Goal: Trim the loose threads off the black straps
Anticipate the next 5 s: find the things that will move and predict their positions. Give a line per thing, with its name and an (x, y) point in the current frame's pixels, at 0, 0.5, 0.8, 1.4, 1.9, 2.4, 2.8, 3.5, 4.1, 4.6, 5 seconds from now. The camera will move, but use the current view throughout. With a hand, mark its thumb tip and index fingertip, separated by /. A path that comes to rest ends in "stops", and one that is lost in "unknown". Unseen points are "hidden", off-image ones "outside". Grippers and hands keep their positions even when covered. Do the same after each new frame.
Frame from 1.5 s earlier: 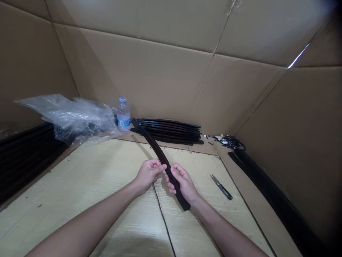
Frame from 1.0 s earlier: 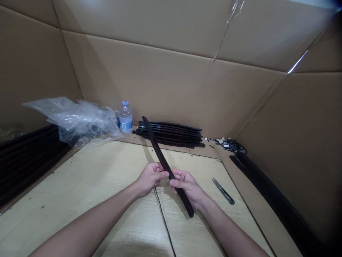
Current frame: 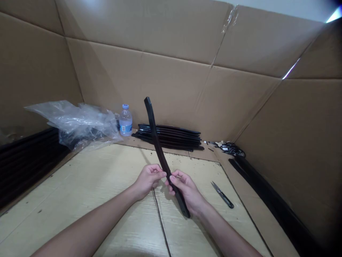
black strap with brown wrapped middle: (162, 158) (164, 162) (164, 161) (167, 163) (164, 158) (163, 158) (163, 161) (164, 158) stops
left hand: (167, 174)/(161, 175) (169, 177)/(163, 178) (167, 172)/(160, 176) (168, 175)/(162, 178) (168, 172)/(161, 177) (169, 174)/(163, 178) (168, 173)/(161, 177) (168, 173)/(160, 177) (171, 178)/(165, 181) (173, 176)/(168, 182) (172, 175)/(169, 181)
right hand: (171, 177)/(172, 178) (166, 183)/(168, 183) (173, 174)/(170, 177) (170, 179)/(175, 180) (173, 174)/(174, 176) (167, 181)/(169, 179) (171, 177)/(170, 175) (173, 174)/(174, 176) (168, 183)/(174, 180) (175, 172)/(173, 183) (174, 171)/(172, 182)

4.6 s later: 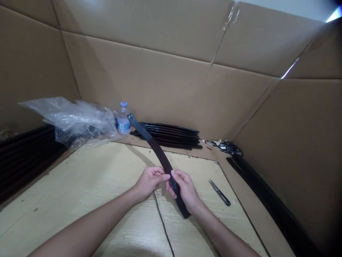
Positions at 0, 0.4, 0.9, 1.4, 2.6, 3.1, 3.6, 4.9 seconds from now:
left hand: (171, 175)/(166, 181) (170, 174)/(167, 180) (171, 174)/(166, 180) (171, 177)/(162, 182) (170, 176)/(165, 181) (171, 177)/(168, 179) (168, 173)/(161, 177) (166, 168)/(163, 176)
right hand: (173, 171)/(171, 181) (173, 169)/(170, 180) (173, 170)/(169, 176) (173, 170)/(170, 171) (174, 169)/(170, 177) (175, 170)/(172, 176) (168, 175)/(165, 175) (166, 183)/(166, 166)

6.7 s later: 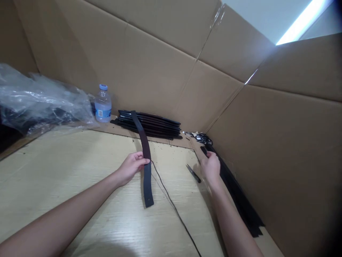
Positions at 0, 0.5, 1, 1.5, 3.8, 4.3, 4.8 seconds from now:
black strap with brown wrapped middle: (146, 151) (148, 152) (148, 153) (146, 153) (152, 161) stops
plain black strap: (227, 184) (233, 184) (235, 185) (182, 212) (184, 200) stops
black thread snips: (193, 173) (193, 173) (193, 173) (193, 173) (171, 171) (168, 183) (167, 182)
thin dark cord: (175, 208) (175, 213) (175, 220) (168, 205) (163, 174) (163, 172) (163, 172)
left hand: (151, 161)/(151, 159) (152, 163)/(153, 161) (151, 164)/(153, 162) (150, 165)/(150, 162) (158, 172)/(156, 169) (158, 169)/(157, 167) (159, 169)/(159, 166)
right hand: (205, 158)/(208, 152) (229, 174)/(230, 170) (224, 171)/(227, 176) (171, 189)/(169, 197) (171, 164)/(167, 173) (162, 176)/(162, 188) (162, 177)/(161, 186)

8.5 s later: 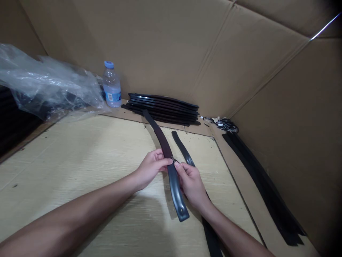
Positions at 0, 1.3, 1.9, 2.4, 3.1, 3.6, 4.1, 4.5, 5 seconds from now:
black strap with brown wrapped middle: (168, 153) (167, 153) (167, 153) (170, 154) (172, 149) (166, 155) (158, 166) (156, 177) (139, 175)
black thread snips: hidden (182, 170) (182, 170) (190, 165) (201, 163) (198, 165) (194, 168) (195, 174) (177, 180)
left hand: (174, 160)/(174, 157) (174, 159)/(173, 155) (173, 159)/(173, 155) (176, 163)/(176, 157) (180, 162)/(178, 153) (177, 185)/(176, 169) (174, 185)/(173, 176) (170, 191)/(171, 182) (156, 184)/(155, 178)
right hand: (176, 165)/(179, 177) (177, 165)/(181, 177) (178, 164)/(181, 177) (178, 164)/(186, 170) (182, 160)/(195, 170) (182, 164)/(192, 170) (179, 174)/(190, 175) (181, 178)/(188, 177) (173, 186)/(174, 183)

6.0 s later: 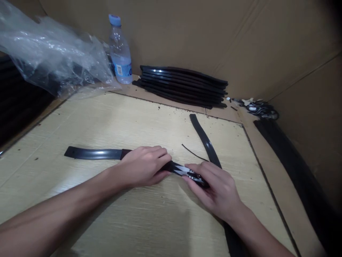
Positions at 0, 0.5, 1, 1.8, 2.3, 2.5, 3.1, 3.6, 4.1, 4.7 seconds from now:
black thread snips: (192, 176) (188, 175) (190, 174) (188, 172) (187, 172) (186, 172) (185, 172) (187, 172) (188, 170) (188, 169)
right hand: (188, 181)/(183, 168) (186, 179)/(182, 167) (188, 176)/(184, 167) (185, 176)/(181, 164) (185, 176)/(180, 163) (184, 176)/(178, 164) (183, 176)/(177, 161) (186, 176)/(180, 171) stops

